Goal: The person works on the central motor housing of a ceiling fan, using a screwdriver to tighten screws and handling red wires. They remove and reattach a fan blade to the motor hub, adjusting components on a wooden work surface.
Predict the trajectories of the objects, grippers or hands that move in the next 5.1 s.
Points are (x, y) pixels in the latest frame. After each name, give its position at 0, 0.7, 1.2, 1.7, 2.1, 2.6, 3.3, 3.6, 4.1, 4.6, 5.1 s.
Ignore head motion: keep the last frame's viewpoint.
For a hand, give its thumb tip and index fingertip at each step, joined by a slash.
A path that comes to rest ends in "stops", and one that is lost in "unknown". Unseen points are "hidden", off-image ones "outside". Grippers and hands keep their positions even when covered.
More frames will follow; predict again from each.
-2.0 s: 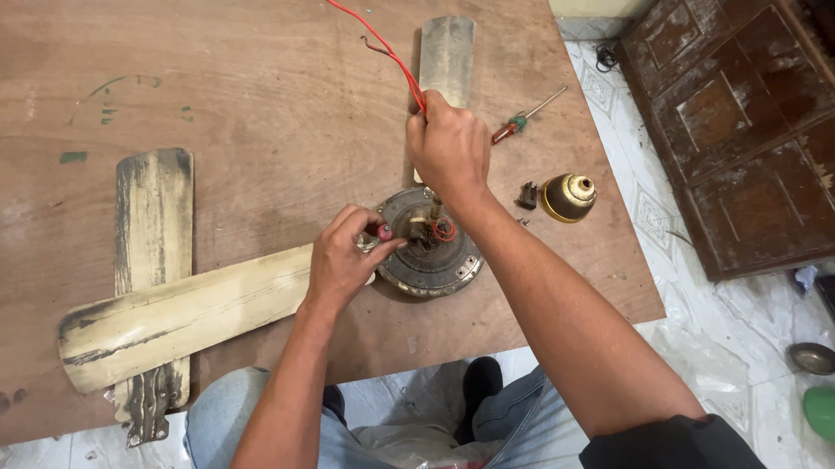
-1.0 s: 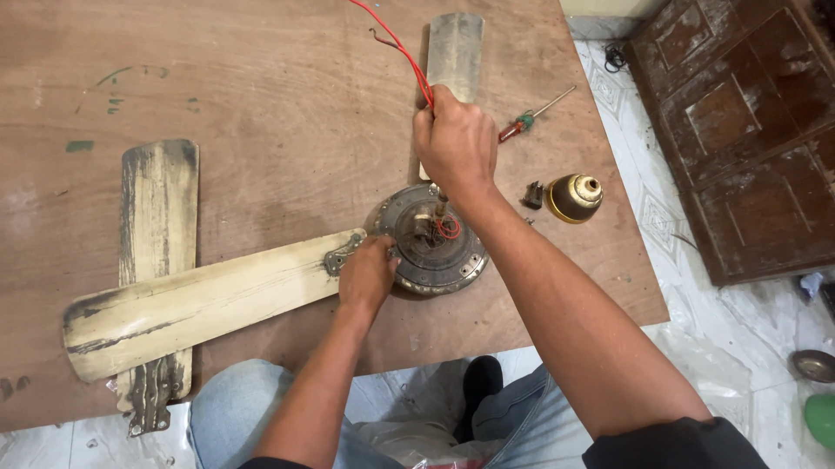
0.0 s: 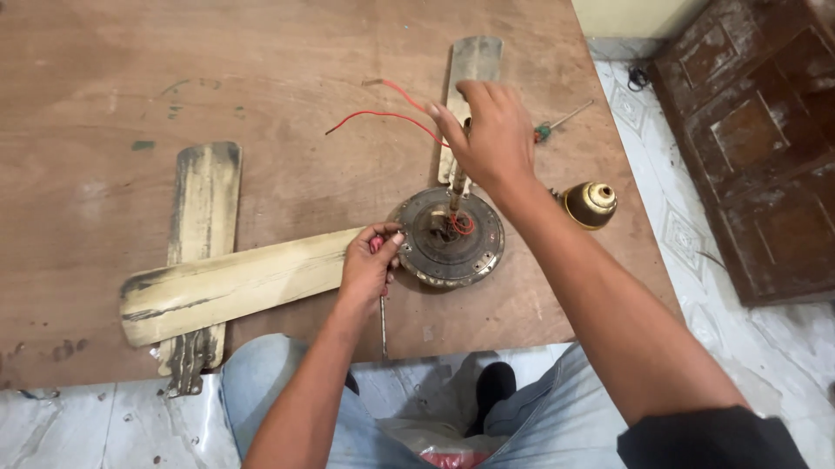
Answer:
red-handled screwdriver: (381, 280) (420, 329) (418, 332) (417, 339) (416, 339) (405, 350) (398, 277) (397, 264) (339, 247) (355, 243) (353, 238)
small screw: (401, 233) (445, 270) (447, 273) (441, 273) (443, 273) (451, 278) (540, 228) (535, 224) (536, 218) hidden hidden
left hand: (401, 237)/(402, 229) (444, 277)/(444, 267) (443, 277)/(443, 274) (436, 276)/(441, 277) (435, 274)/(443, 286) (443, 281)/(448, 287) (401, 279)/(404, 254) (402, 270)/(405, 242) (338, 238)/(336, 221) (359, 238)/(354, 224) (360, 236)/(352, 218)
right hand: (431, 105)/(459, 87) (455, 279)/(447, 267) (454, 278)/(451, 272) (448, 278)/(446, 269) (448, 282)/(446, 269) (462, 287)/(459, 275) (544, 230)/(546, 226) (539, 228)/(541, 225) (541, 216)/(547, 210) (422, 144)/(417, 122) (459, 129)/(468, 124)

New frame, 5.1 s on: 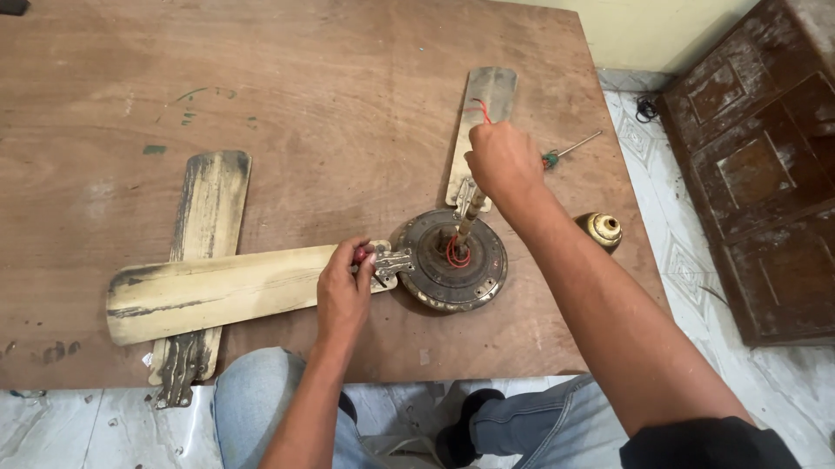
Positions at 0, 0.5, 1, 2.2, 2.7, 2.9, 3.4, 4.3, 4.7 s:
red-handled screwdriver: (364, 259) (372, 240) (386, 232) (393, 225) (401, 225) stops
left hand: (371, 257)/(364, 239) (385, 242)/(380, 222) (398, 234)/(391, 215) (398, 234)/(394, 210) (406, 233)/(405, 206) (405, 230)/(406, 207) stops
right hand: (473, 159)/(482, 154) (438, 160)/(448, 148) (428, 136)/(445, 148) (436, 137)/(456, 151) (424, 137)/(442, 150) (430, 126)/(447, 158) (412, 135)/(448, 173) (412, 124)/(440, 142) (415, 123)/(443, 144)

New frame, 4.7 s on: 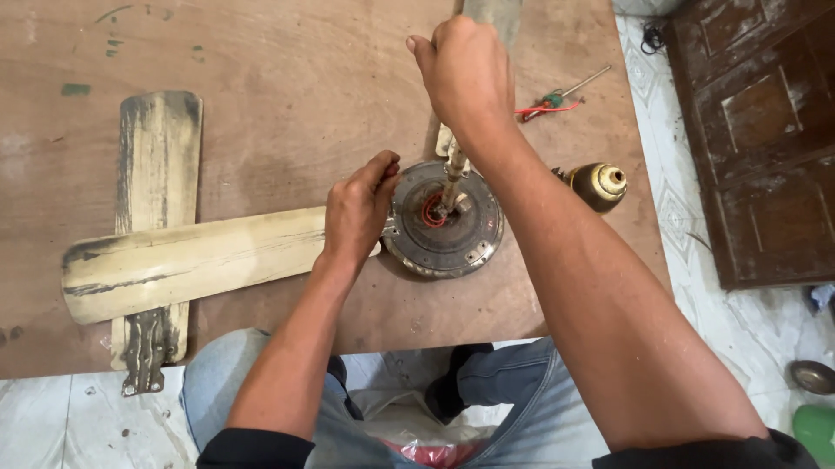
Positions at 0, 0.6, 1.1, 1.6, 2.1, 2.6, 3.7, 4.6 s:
left hand: (396, 175)/(393, 154) (412, 181)/(409, 146) (403, 184)/(415, 159) (401, 184)/(412, 161) (401, 183)/(407, 161) (402, 190)/(409, 168) stops
right hand: (410, 38)/(445, 68) (417, 36)/(450, 64) (418, 46)/(449, 69) (418, 65)/(445, 73) (423, 66)/(449, 76) stops

